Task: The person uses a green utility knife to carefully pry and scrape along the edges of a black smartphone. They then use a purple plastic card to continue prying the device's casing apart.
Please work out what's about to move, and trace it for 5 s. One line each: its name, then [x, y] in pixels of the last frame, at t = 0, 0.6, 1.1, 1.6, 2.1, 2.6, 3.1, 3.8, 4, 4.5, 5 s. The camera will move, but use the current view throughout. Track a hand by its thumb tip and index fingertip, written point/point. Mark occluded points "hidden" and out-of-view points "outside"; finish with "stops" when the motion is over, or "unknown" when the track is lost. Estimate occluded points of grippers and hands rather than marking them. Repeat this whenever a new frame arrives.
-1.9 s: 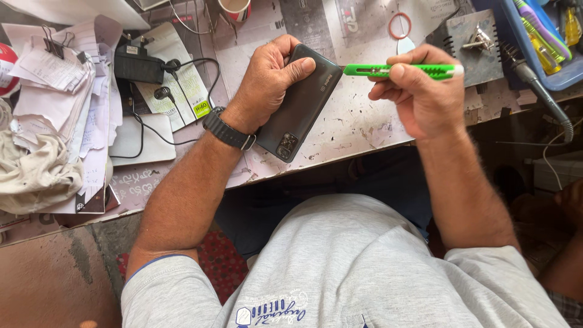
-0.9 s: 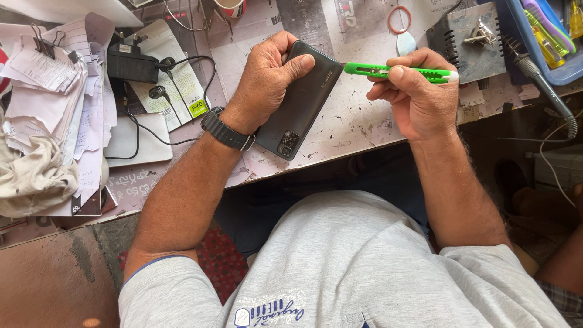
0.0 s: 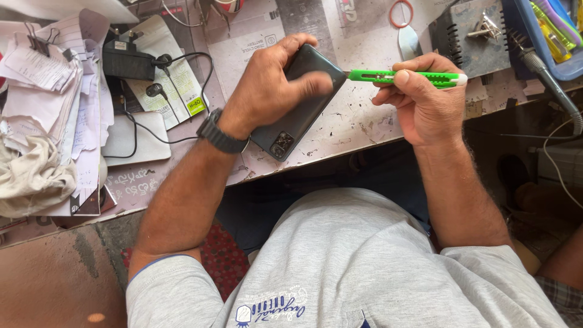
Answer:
black smartphone: [299, 109] [311, 88] [311, 90] [311, 92] [311, 92] [309, 93] [306, 97] [299, 97] [300, 95] [294, 98] [294, 101]
green utility knife: [405, 77] [404, 89] [402, 88] [401, 90] [399, 87] [396, 88] [387, 99] [351, 113] [351, 113] [346, 114] [344, 116]
left hand: [331, 91]/[315, 45] [311, 111]/[316, 37] [312, 115]/[322, 44] [314, 116]/[325, 50] [313, 122]/[325, 51] [313, 120]/[327, 52] [307, 124]/[324, 56] [300, 124]/[316, 60] [304, 123]/[316, 60] [299, 127]/[307, 65] [296, 129]/[309, 69]
right hand: [403, 73]/[402, 68] [398, 83]/[398, 79] [395, 83]/[396, 81] [395, 86]/[394, 84] [393, 82]/[392, 80] [390, 84]/[387, 81] [400, 84]/[403, 84] [352, 120]/[358, 107] [354, 125]/[358, 104] [346, 119]/[354, 104] [343, 122]/[350, 107]

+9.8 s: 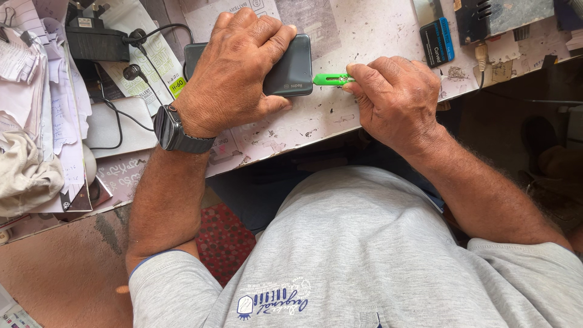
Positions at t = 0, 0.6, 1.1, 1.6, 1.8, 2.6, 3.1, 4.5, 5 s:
left hand: [288, 107]/[294, 30] [287, 106]/[293, 30] [287, 107]/[294, 31] [289, 108]/[296, 32] [287, 106]/[293, 29] [291, 103]/[285, 21] [287, 108]/[291, 29] [286, 110]/[296, 33] [285, 108]/[289, 30]
right hand: [342, 83]/[351, 69] [342, 81]/[353, 69] [342, 82]/[353, 70] [342, 81]/[354, 69] [338, 85]/[350, 69] [342, 77]/[355, 66] [342, 78]/[355, 65] [352, 71]/[362, 64] [342, 72]/[358, 62]

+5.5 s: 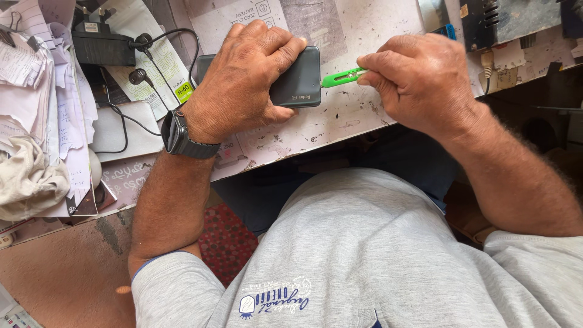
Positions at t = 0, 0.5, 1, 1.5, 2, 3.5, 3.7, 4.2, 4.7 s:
right hand: [358, 78]/[370, 69] [349, 78]/[362, 66] [348, 74]/[362, 65] [354, 78]/[366, 67] [350, 75]/[366, 65] [353, 70]/[365, 60] stops

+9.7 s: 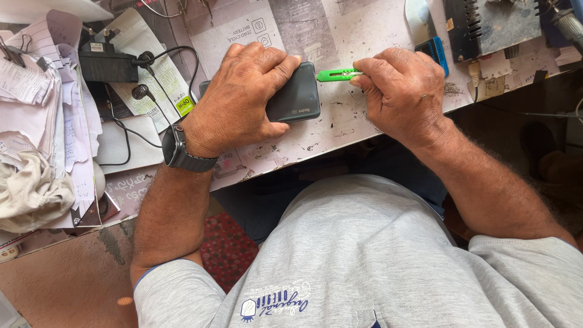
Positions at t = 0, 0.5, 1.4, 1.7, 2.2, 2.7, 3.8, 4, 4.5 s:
green utility knife: [347, 74] [347, 77] [346, 77] [345, 78] [346, 76] [350, 95] [406, 65] [424, 30] [446, 37]
left hand: [286, 127]/[298, 60] [285, 132]/[302, 66] [278, 131]/[304, 68] [278, 133]/[303, 69] [278, 132]/[303, 69] [281, 127]/[298, 66] [287, 127]/[308, 66] [288, 128]/[310, 63] [287, 128]/[307, 61]
right hand: [346, 77]/[358, 67] [347, 77]/[360, 70] [348, 79]/[356, 69] [346, 78]/[356, 68] [348, 76]/[358, 70] [351, 106]/[364, 97] [411, 78]/[416, 63] [419, 68]/[427, 40] outside

